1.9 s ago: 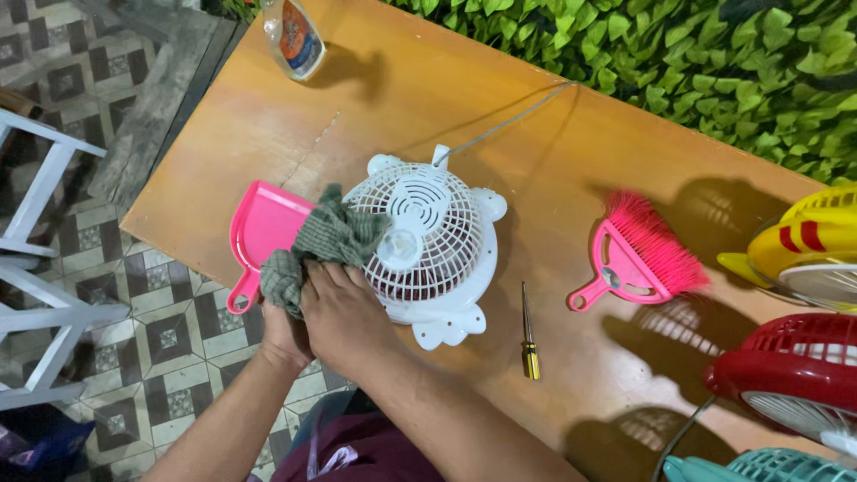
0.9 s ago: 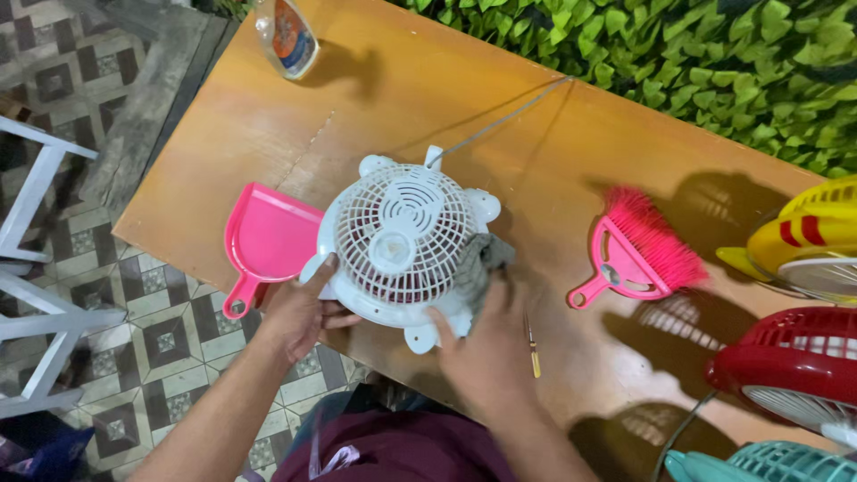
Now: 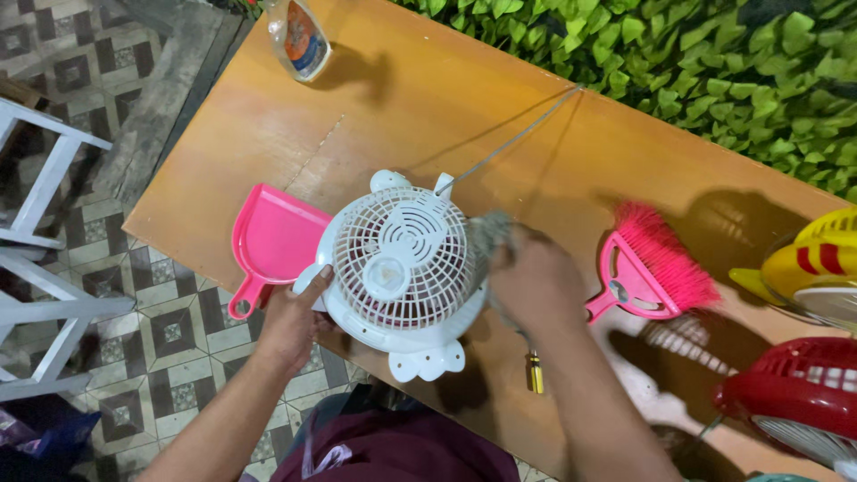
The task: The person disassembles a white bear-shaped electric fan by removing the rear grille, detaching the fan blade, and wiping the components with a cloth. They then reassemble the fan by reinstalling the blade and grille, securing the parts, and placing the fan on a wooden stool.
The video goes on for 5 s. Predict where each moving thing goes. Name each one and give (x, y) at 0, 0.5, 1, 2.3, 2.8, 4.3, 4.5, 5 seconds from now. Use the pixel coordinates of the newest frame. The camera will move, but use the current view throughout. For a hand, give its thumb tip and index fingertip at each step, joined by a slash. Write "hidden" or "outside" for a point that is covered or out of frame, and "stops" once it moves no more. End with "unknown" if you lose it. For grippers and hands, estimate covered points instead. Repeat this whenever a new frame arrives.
white and pink bear-shaped electric fan: (400, 270) (402, 266) (308, 257) (68, 168) (191, 304) (242, 315) (272, 343) (266, 330)
gray-green checked cloth: (490, 248) (573, 312) (579, 323) stops
left hand: (328, 267)/(339, 272) (334, 286)/(348, 267) (186, 270)/(224, 246) (9, 239)/(64, 213) (22, 296)/(79, 268) (91, 297)/(145, 296) (146, 313)/(197, 304) (155, 302)/(207, 296)
right hand: (504, 240)/(507, 231) (572, 288)/(604, 289) (507, 190)/(511, 147) (366, 247)/(371, 229) (281, 183)/(308, 135) (376, 308)/(370, 269) (364, 300)/(344, 279) (386, 286)/(379, 238)

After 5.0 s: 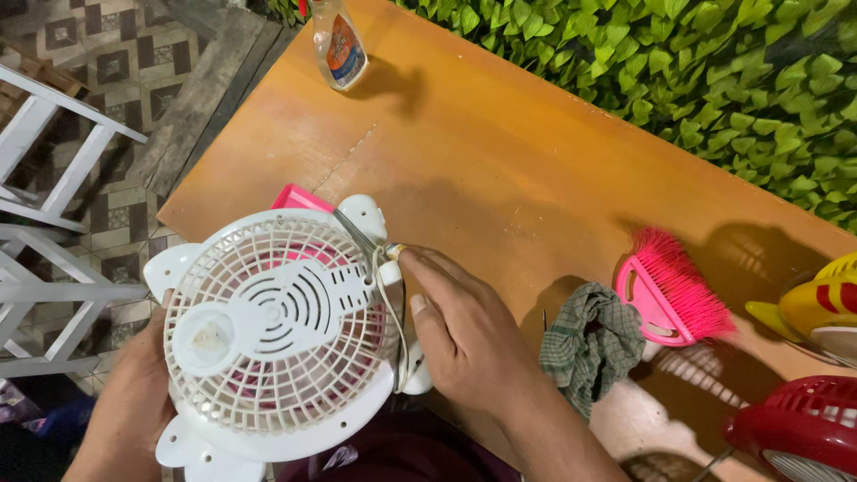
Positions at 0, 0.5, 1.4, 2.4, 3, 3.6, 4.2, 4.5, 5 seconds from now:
white and pink bear-shaped electric fan: (279, 335) (217, 319) outside (50, 207) (108, 100) outside outside outside (149, 52)
left hand: (173, 298)/(223, 296) (87, 309)/(145, 300) outside outside outside/(18, 32) outside outside outside (86, 28)/(92, 38)
right hand: (410, 300)/(406, 252) (355, 238)/(399, 182) (76, 293)/(71, 249) (142, 278)/(173, 207) (160, 181)/(194, 120) (145, 59)/(162, 28) (148, 34)/(156, 24) (175, 45)/(192, 31) (186, 65)/(200, 65)

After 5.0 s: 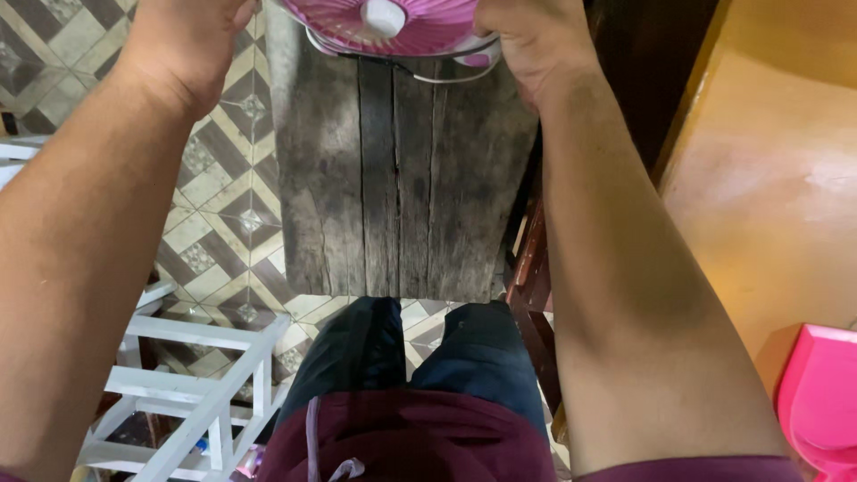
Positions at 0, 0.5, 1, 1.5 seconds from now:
white and pink bear-shaped electric fan: (386, 13) (414, 20) (431, 19) outside
left hand: outside/(254, 1) outside/(288, 6) (333, 2)/outside (308, 54)/outside
right hand: (478, 29)/(489, 23) (487, 36)/(501, 8) (495, 54)/(503, 26) (486, 46)/(550, 3)

